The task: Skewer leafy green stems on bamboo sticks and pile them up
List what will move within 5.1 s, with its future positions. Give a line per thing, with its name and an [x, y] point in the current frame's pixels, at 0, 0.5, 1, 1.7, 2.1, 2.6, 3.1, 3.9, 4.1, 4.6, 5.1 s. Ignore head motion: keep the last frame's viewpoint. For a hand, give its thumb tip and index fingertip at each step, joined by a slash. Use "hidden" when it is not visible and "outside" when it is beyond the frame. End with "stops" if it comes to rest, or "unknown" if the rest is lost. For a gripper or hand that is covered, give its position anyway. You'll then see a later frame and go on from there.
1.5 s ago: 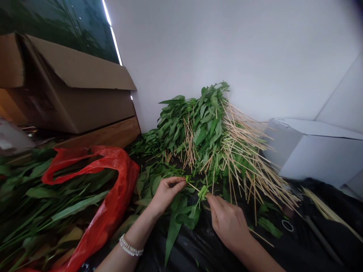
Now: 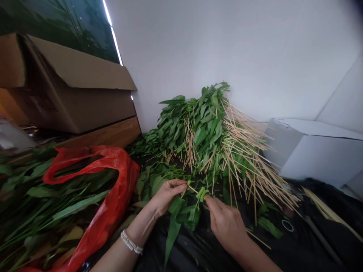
bamboo skewer with leafy green stems: [202, 195] [201, 198] [197, 211] [200, 203] [202, 196] [203, 195] [203, 194] [203, 194] [203, 195] stops
leafy green stem: hidden hidden hidden [183, 201] [183, 192] [181, 195] [181, 196] [180, 195] [180, 196] [180, 196] [183, 200]
left hand: [188, 186]/[188, 184] [184, 178]/[189, 185] [197, 212]/[195, 208] [191, 199]/[194, 190] [186, 189]/[189, 182] [185, 185]/[187, 181] [187, 185]/[190, 183] [186, 184]/[188, 184] [187, 185]/[189, 185] [187, 187]/[187, 185] [191, 191]/[191, 190]
right hand: [214, 207]/[204, 198] [211, 207]/[206, 209] [206, 217]/[205, 225] [209, 211]/[205, 215] [212, 204]/[206, 203] [212, 204]/[206, 202] [212, 204]/[206, 201] [212, 204]/[206, 202] [212, 205]/[206, 203] [211, 205]/[205, 204] [210, 206]/[203, 201]

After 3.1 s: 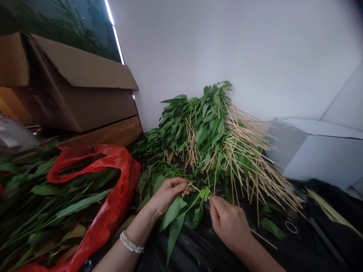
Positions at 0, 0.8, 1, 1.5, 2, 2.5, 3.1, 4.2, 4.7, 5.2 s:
bamboo skewer with leafy green stems: [205, 194] [205, 194] [205, 195] [204, 195] [203, 197] [195, 212] [195, 210] [201, 201] stops
left hand: [189, 184]/[191, 182] [188, 183]/[190, 183] [189, 184]/[191, 185] [189, 187]/[189, 185] [193, 191]/[192, 190] [187, 180]/[190, 181] [189, 183]/[190, 187] [175, 181]/[171, 157] [176, 200]/[188, 196] [185, 182]/[190, 177]
right hand: [214, 204]/[208, 201] [214, 204]/[208, 202] [214, 205]/[208, 203] [213, 205]/[207, 203] [212, 206]/[205, 201] [206, 219]/[203, 225] [205, 219]/[201, 222] [212, 210]/[206, 213] stops

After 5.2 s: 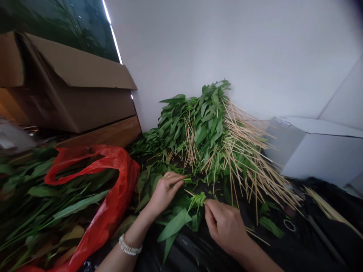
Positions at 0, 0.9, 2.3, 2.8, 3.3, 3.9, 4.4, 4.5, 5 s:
bamboo skewer with leafy green stems: [200, 199] [202, 196] [201, 195] [200, 197] [199, 197] [195, 205] [198, 199] [200, 196] [201, 194]
short green stem piece: [187, 179] [189, 183] [188, 182] [188, 184] [194, 191] hidden hidden hidden hidden
left hand: [184, 182]/[189, 177] [186, 183]/[190, 183] [187, 182]/[190, 181] [188, 186]/[188, 186] [193, 193]/[193, 194] [184, 188]/[191, 178] [186, 184]/[189, 181] stops
right hand: [209, 208]/[206, 211] [211, 204]/[206, 206] [210, 204]/[204, 204] [211, 206]/[203, 204] [209, 206]/[202, 205] [204, 214]/[202, 221] [207, 208]/[203, 212] [209, 205]/[204, 207] [210, 203]/[205, 204]

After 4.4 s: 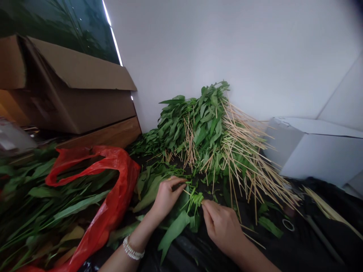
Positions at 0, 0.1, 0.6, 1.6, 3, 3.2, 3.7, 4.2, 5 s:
bamboo skewer with leafy green stems: [198, 199] [200, 196] [201, 194] [201, 194] [193, 208] [194, 207] [194, 206] [199, 197] [200, 196]
short green stem piece: hidden hidden hidden hidden hidden hidden [185, 184] [186, 180] [180, 176]
left hand: [186, 184]/[189, 181] [187, 184]/[190, 180] [187, 183]/[189, 180] [189, 186]/[190, 183] [184, 185]/[188, 178] [183, 191]/[189, 182] [178, 188]/[186, 181] [182, 188]/[188, 179] [181, 176]/[183, 173]
right hand: [207, 208]/[203, 212] [209, 205]/[204, 207] [209, 203]/[205, 204] [209, 203]/[205, 203] [203, 216]/[201, 224] [203, 216]/[201, 223] [203, 215]/[202, 223] [209, 207]/[204, 210] [209, 205]/[204, 207]

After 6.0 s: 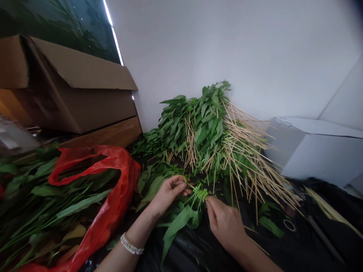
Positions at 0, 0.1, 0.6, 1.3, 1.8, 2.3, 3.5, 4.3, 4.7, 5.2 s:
bamboo skewer with leafy green stems: [201, 194] [201, 194] [201, 195] [201, 195] [201, 195] [200, 196] [195, 209] [200, 197] stops
left hand: [188, 184]/[190, 182] [186, 182]/[187, 181] [189, 184]/[189, 180] [189, 187]/[189, 184] [189, 185]/[191, 181] [190, 185]/[190, 186] [181, 195]/[190, 192] [188, 184]/[188, 182] [190, 190]/[190, 182] [189, 186]/[188, 181]
right hand: [210, 203]/[206, 206] [210, 203]/[206, 207] [210, 204]/[206, 207] [210, 204]/[206, 207] [210, 203]/[206, 205] [209, 205]/[204, 207] [204, 217]/[203, 225] [209, 206]/[205, 210] [209, 204]/[205, 207] [210, 204]/[206, 207]

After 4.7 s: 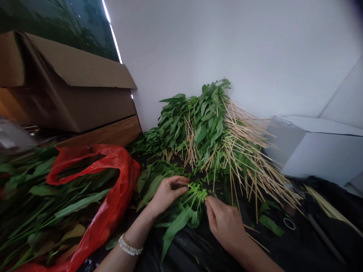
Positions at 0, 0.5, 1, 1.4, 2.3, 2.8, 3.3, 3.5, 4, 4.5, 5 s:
bamboo skewer with leafy green stems: [201, 194] [201, 194] [201, 195] [201, 195] [200, 196] [201, 196] [200, 197] [199, 197] [199, 199] [191, 216] [190, 216]
left hand: [190, 189]/[190, 181] [189, 186]/[188, 180] [189, 187]/[188, 181] [190, 188]/[191, 183] [190, 187]/[190, 191] [187, 184]/[187, 184] [191, 192]/[189, 190] [190, 190]/[189, 188] [191, 195]/[189, 192] [185, 181]/[187, 181] [189, 197]/[195, 186]
right hand: [209, 204]/[205, 206] [210, 203]/[206, 206] [210, 204]/[205, 206] [210, 204]/[205, 207] [209, 205]/[206, 209] [208, 204]/[205, 207] [210, 205]/[206, 211] [209, 205]/[204, 207] [211, 208]/[203, 207] [203, 221]/[202, 229] [201, 221]/[201, 229]

